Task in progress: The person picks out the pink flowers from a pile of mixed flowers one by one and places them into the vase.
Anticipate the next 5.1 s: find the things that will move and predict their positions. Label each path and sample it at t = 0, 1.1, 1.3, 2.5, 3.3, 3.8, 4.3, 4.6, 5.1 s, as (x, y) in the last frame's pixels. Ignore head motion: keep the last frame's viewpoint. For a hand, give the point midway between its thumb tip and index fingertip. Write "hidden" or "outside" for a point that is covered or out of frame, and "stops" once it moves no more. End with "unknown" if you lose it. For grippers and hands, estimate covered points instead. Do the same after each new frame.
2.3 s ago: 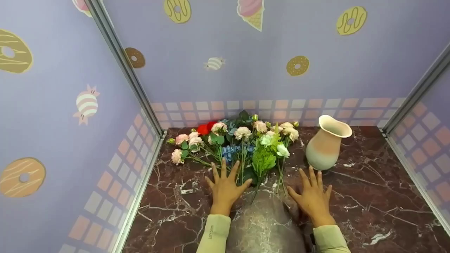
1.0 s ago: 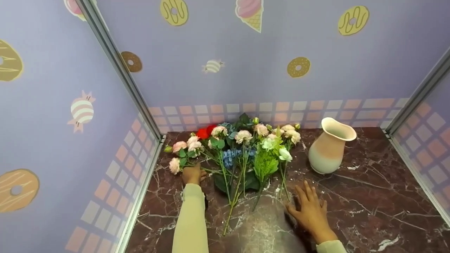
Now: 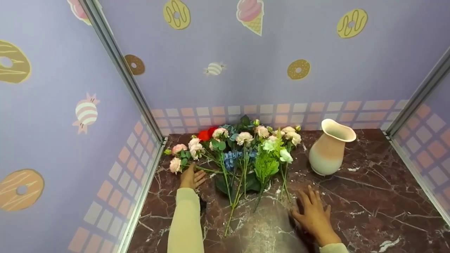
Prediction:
pink rose stem: (183, 161) (176, 157) (179, 148) (247, 152) (259, 163) (265, 165) (271, 149) (270, 138) (279, 134)
left hand: (192, 163) (187, 159) (190, 152) (251, 163) (259, 172) (263, 172) (259, 172) (259, 174) (260, 176)
right hand: (292, 197) (292, 196) (291, 192) (263, 171) (263, 176) (264, 178) (277, 148) (287, 126) (296, 121)

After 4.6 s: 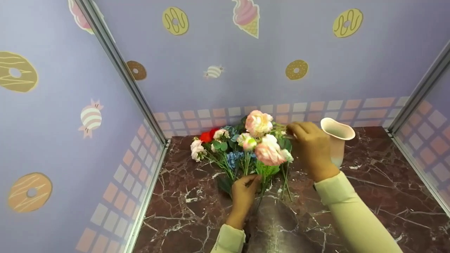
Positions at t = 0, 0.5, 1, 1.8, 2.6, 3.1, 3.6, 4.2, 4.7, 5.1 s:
pink rose stem: (269, 138) (278, 134) (299, 119) (328, 110) stops
pink rose stem: (221, 148) (221, 148) (221, 148) (221, 148) (221, 147) (219, 148) (215, 148) (240, 159) (248, 156) (252, 156)
left hand: (259, 174) (260, 176) (259, 177) (243, 171) (223, 158) (220, 156) (222, 152) (249, 167) (252, 164) (248, 169)
right hand: (285, 126) (295, 121) (308, 117) (317, 154) (267, 196) (269, 200) (267, 197) (253, 182) (256, 179) (259, 179)

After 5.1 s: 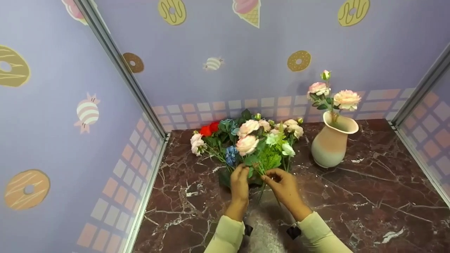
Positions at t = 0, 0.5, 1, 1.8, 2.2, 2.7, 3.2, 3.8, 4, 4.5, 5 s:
pink rose stem: (252, 150) (247, 154) (246, 153) (249, 154) (262, 147) (283, 117) (293, 115) (310, 107) (316, 107) (333, 116) (333, 116)
pink rose stem: (259, 134) (259, 134) (259, 134) (259, 134) (259, 134) (259, 134) (259, 134) (259, 134) (259, 134) (259, 134) (254, 142)
left hand: (248, 163) (258, 162) (257, 161) (260, 164) (254, 168) (250, 174) (251, 175) (251, 176) (252, 175) (244, 155) (246, 153)
right hand: (260, 173) (264, 174) (265, 167) (265, 169) (278, 157) (301, 120) (305, 115) (320, 112) (324, 117) (288, 173) (274, 191)

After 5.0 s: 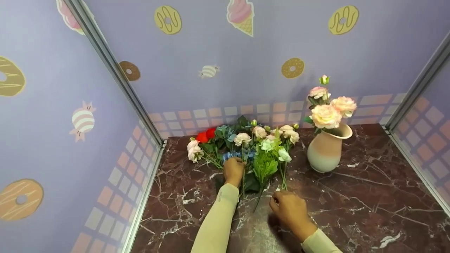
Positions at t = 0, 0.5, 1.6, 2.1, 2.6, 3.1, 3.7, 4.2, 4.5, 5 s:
pink rose stem: (247, 148) (246, 146) (269, 158) (263, 163) (270, 173) (279, 142) (302, 130) (310, 119) (306, 118) (306, 118)
left hand: (242, 159) (241, 156) (262, 174) (262, 172) (263, 177) (260, 177) (259, 179) (255, 177) (254, 178) (232, 171)
right hand: (270, 197) (273, 194) (264, 175) (264, 181) (262, 182) (288, 144) (310, 126) (320, 121) (318, 133) (295, 175)

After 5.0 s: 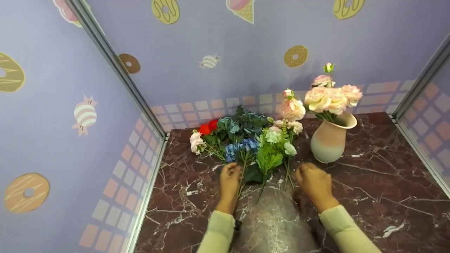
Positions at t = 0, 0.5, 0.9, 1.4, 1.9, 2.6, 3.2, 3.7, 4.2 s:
pink rose stem: (202, 146) (202, 146) (202, 146) (199, 146) (209, 138) (249, 154) (256, 159) (271, 157) (298, 135)
left hand: (234, 162) (213, 153) (214, 152) (208, 151) (224, 148) (255, 171) (259, 175) (261, 168) (260, 174)
right hand: (298, 166) (278, 188) (272, 195) (275, 196) (262, 178) (256, 162) (254, 173) (269, 166) (303, 131)

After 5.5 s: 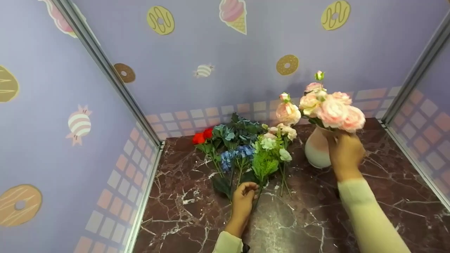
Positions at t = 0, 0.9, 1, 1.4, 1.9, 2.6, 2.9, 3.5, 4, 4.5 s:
pink rose stem: (287, 138) (287, 138) (287, 138) (287, 138) (287, 138) (285, 140) (279, 135) (252, 142) (255, 148) (256, 150)
white flower sprig with green fern: (267, 159) (266, 156) (264, 156) (254, 153) (254, 156) (258, 154) stops
left hand: (253, 185) (257, 183) (255, 183) (247, 181) (239, 185) (263, 176) (268, 164) (258, 151) (261, 158) (263, 162)

